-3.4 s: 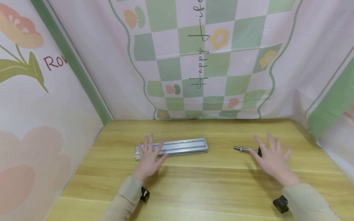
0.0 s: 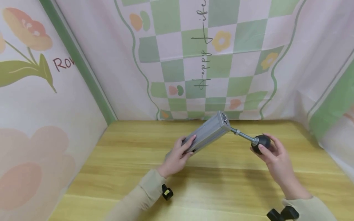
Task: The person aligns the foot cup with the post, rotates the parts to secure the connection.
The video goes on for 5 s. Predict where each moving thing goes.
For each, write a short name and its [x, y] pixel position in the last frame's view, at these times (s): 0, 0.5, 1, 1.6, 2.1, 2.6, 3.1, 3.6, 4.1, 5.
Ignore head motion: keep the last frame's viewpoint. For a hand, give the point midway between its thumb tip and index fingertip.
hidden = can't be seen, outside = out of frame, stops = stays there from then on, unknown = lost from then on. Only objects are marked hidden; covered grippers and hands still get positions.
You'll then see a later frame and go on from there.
silver aluminum post: [201, 137] [210, 135] [208, 138] [195, 140] [200, 141] [205, 142] [211, 142] [214, 143] stops
black foot cup with threaded stem: [258, 142] [260, 139] [261, 131] [245, 103] [231, 84] [222, 80] [224, 80] [231, 79] [217, 80] [220, 79]
left hand: [202, 144] [211, 143] [211, 143] [200, 148] [203, 151] [208, 152] [215, 152] [218, 152] stops
right hand: [268, 141] [270, 137] [272, 126] [256, 93] [242, 74] [232, 73] [236, 77] [239, 76] [222, 80] [220, 78]

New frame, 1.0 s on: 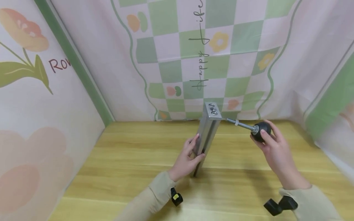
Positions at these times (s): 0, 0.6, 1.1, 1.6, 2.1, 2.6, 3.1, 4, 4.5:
silver aluminum post: [206, 138] [193, 140] [198, 141] [203, 142] [209, 142] [212, 143] stops
black foot cup with threaded stem: [258, 131] [244, 103] [232, 85] [224, 80] [227, 80] [232, 79] [218, 81] [218, 79] [218, 83]
left hand: [209, 144] [199, 149] [201, 151] [206, 152] [213, 152] [216, 152] stops
right hand: [269, 126] [253, 93] [239, 74] [229, 74] [233, 78] [236, 77] [219, 81] stops

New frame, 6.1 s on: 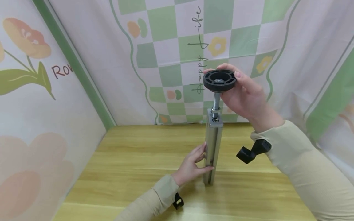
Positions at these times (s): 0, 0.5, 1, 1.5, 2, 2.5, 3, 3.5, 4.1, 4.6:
right hand: [231, 72] [235, 78] [229, 81] [227, 80] [235, 66] [231, 74] [232, 75] [234, 79] [229, 82] [228, 82]

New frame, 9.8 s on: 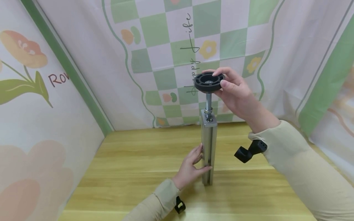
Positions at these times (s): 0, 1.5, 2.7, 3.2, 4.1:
right hand: [224, 79] [217, 83] [216, 74] [215, 75] [215, 83]

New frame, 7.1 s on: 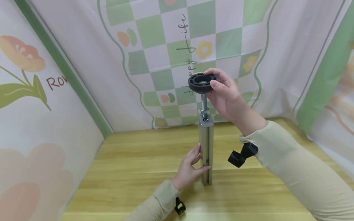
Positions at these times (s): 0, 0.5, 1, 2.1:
right hand: [215, 78] [214, 81] [211, 85] [212, 68]

